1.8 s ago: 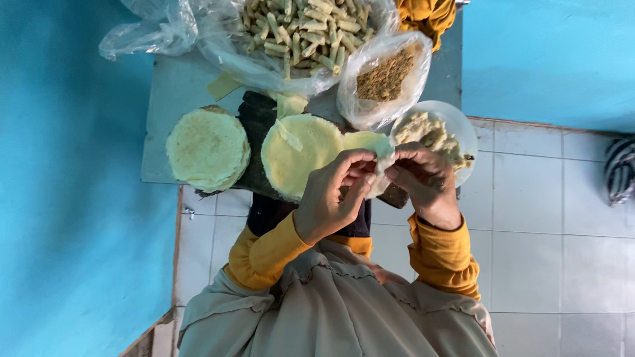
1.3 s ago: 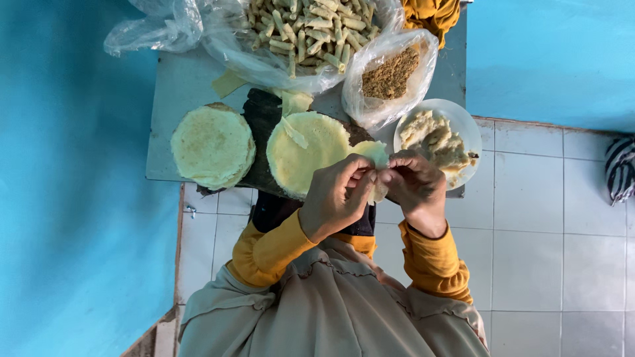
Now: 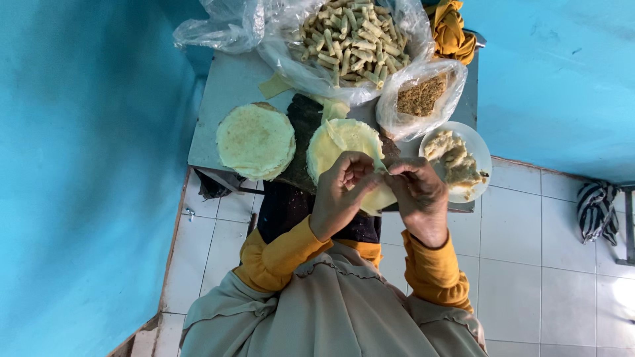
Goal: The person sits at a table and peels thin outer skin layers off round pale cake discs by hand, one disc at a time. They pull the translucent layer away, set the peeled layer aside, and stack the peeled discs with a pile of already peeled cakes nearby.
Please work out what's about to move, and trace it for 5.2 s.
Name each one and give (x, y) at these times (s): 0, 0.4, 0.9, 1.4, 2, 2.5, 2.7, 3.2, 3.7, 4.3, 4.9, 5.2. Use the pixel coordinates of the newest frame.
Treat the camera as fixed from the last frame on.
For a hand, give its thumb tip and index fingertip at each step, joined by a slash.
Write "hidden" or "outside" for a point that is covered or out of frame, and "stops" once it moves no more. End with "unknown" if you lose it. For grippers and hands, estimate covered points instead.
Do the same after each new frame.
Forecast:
thin pale round wrapper: (377, 186) (374, 184) (366, 165) (378, 174) (366, 168) (367, 171) (364, 171) (367, 168) (377, 162) (364, 156) (377, 170) (384, 162)
thin pale round wrapper: hidden hidden hidden (350, 167) (347, 168) (352, 172) (348, 172) (335, 168) (339, 164) (334, 162) (337, 164) (317, 165)
left hand: (378, 179)/(371, 165) (367, 172)/(367, 169) (361, 157)/(366, 155) (347, 162)/(351, 156) (356, 165)/(359, 157) (352, 163)/(357, 155) (346, 163)/(355, 163) (320, 161)/(327, 157) (325, 169)/(326, 158) (318, 157)/(324, 149) (341, 159)/(346, 149) (302, 156)/(302, 148)
right hand: (390, 180)/(394, 172) (387, 176)/(393, 163) (385, 171)/(385, 163) (396, 154)/(397, 149) (363, 176)/(373, 156) (382, 162)/(385, 156) (382, 162)/(381, 158) (380, 159)/(384, 153) (406, 149)/(409, 148) (385, 163)/(385, 149) (385, 160)/(390, 150) (395, 150)/(396, 150)

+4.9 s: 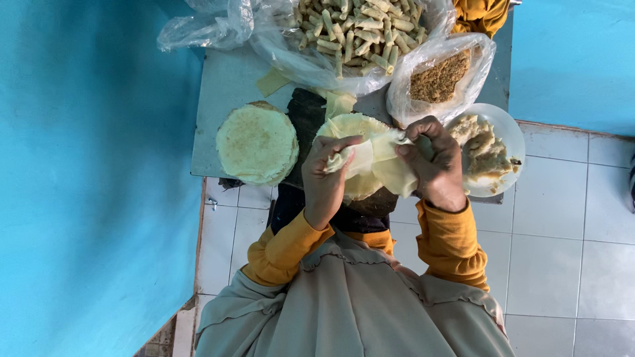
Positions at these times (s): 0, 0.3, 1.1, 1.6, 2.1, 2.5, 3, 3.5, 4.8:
thin pale round wrapper: (391, 163) (399, 153) (357, 178) (358, 183) (365, 202) (355, 163) (354, 156) (350, 153) (358, 127)
thin pale round wrapper: (347, 159) (326, 161) (330, 194) (329, 191) (318, 203) (316, 135) (314, 130) (307, 148) (359, 165)
small torn wrapper scrap: (334, 129) (334, 129) (334, 129) (332, 102) (255, 69) stops
left hand: (352, 152)/(356, 141) (309, 153)/(309, 145) (345, 193)/(346, 171) (339, 192)/(343, 173) (335, 201)/(346, 195) (330, 139)/(327, 135) (334, 135)/(321, 122) (329, 156)/(305, 124) (343, 157)/(342, 151)
right hand: (401, 150)/(405, 140) (411, 139)/(412, 139) (355, 148)/(360, 135) (345, 121)/(337, 102) (386, 194)/(379, 184) (376, 135)/(377, 126) (372, 128)/(375, 113) (365, 167)/(364, 134) (388, 165)/(389, 143)

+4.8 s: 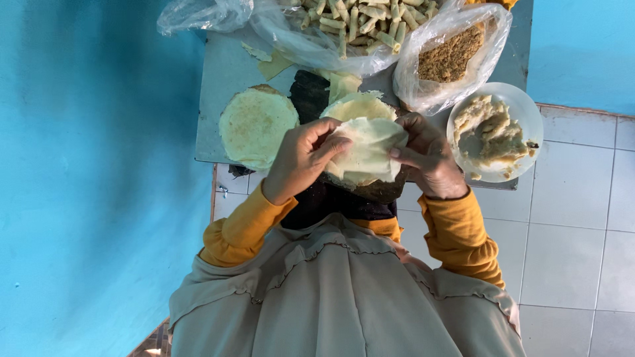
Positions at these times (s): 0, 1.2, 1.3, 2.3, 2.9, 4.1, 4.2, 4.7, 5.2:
thin pale round wrapper: (365, 150) (363, 139) (361, 147) (370, 163) (360, 112) (357, 138) stops
left hand: (348, 141)/(348, 135) (352, 129)/(354, 128) (357, 133)/(361, 135) (376, 157)/(389, 151) (344, 142)/(350, 140) (350, 188)/(351, 162) (353, 187)/(353, 160) (369, 186)/(372, 148) (374, 194)/(384, 156)
right hand: (396, 150)/(397, 127) (401, 146)/(400, 128) (401, 145)/(397, 130) (397, 179)/(379, 132) (396, 134)/(390, 130) (386, 119)/(390, 114) (390, 116)/(394, 111) (379, 112)/(376, 105) (363, 109)/(363, 100)

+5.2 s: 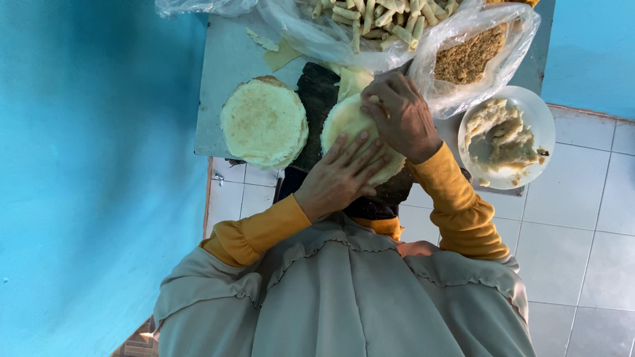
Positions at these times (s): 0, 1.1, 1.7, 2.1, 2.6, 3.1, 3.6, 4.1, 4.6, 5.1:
stack of round pale wrappers: (264, 123) (264, 123) (256, 114) (312, 147) (353, 102) (351, 123) (359, 128) (357, 124) (363, 129) (363, 134)
left hand: (377, 193)/(389, 155) (246, 146)/(220, 150) (226, 119)/(214, 116) (267, 100)/(264, 81) (329, 153)/(331, 145) (354, 166)/(370, 144) (358, 170)/(371, 155) (359, 157)/(357, 169) (359, 159)/(365, 160) (357, 156)/(366, 155)
right hand: (371, 105)/(371, 96) (423, 147)/(423, 116) (401, 138)/(401, 110) (348, 122)/(352, 69) (391, 127)/(418, 93) (374, 155)/(374, 147) (373, 160)/(376, 152) (404, 145)/(396, 137) (409, 127)/(412, 121) (383, 146)/(386, 141)

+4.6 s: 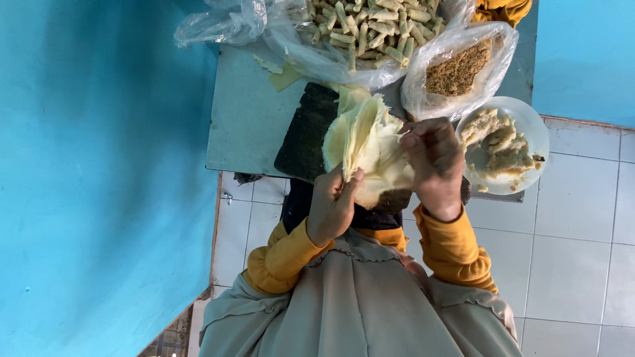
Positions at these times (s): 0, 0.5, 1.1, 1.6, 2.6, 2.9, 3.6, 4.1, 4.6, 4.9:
stack of round pale wrappers: (361, 139) (361, 143) (354, 153) (349, 166) (323, 205) (336, 210) (328, 156) (361, 135) (360, 135) (358, 151)
thin pale round wrapper: (391, 159) (381, 156) (378, 150) (395, 159) (362, 147) (362, 147) (385, 139) stops
thin pale round wrapper: hidden hidden hidden hidden hidden hidden hidden hidden (378, 154) (400, 149)
left hand: (361, 170)/(366, 171) (359, 167)/(367, 166) (357, 170)/(351, 148) (335, 167)/(341, 154) (338, 199)/(344, 160) (355, 208)/(359, 169) (293, 151)/(305, 155) (367, 172)/(369, 144) (363, 162)/(364, 145) (353, 156)/(359, 149)
right hand: (407, 138)/(410, 132) (382, 156)/(385, 152) (391, 158)/(391, 145) (393, 146)/(395, 144) (392, 140)/(394, 127) (393, 143)/(401, 123) (402, 151)/(415, 128) (374, 178)/(378, 169) (383, 165)/(387, 153) (416, 138)/(419, 136)

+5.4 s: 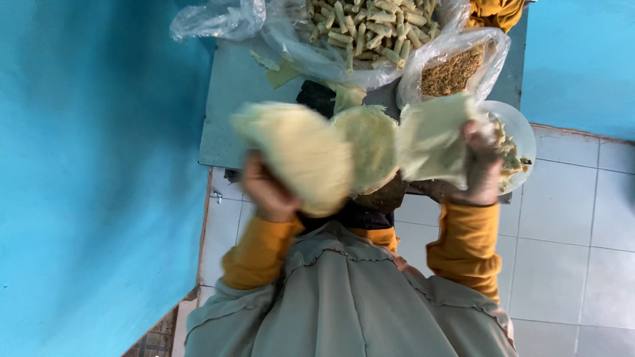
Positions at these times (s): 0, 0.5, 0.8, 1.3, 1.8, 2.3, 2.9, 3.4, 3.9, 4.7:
stack of round pale wrappers: (296, 156) (319, 208) (330, 205) (324, 204) (325, 202) (326, 199) (327, 200) (327, 210) (344, 192) (359, 159)
thin pale round wrapper: (437, 141) (360, 148) (362, 147) (361, 144) (362, 145) (361, 146) (361, 144) (357, 148) (368, 126) (368, 126)
left hand: (262, 149)/(276, 133) (333, 195)/(339, 160) (346, 195)/(345, 170) (338, 197)/(338, 171) (337, 194)/(337, 172) (338, 192)/(338, 170) (336, 190)/(339, 172) (339, 206)/(345, 178) (317, 153)/(324, 173) (358, 175)/(358, 159)
right hand: (466, 130)/(453, 119) (388, 130)/(385, 133) (391, 140)/(388, 125) (376, 187)/(373, 181) (368, 177)/(369, 174) (365, 174)/(368, 173) (369, 186)/(369, 187) (365, 145)/(369, 110) (374, 169)/(375, 150) (382, 170)/(380, 155)

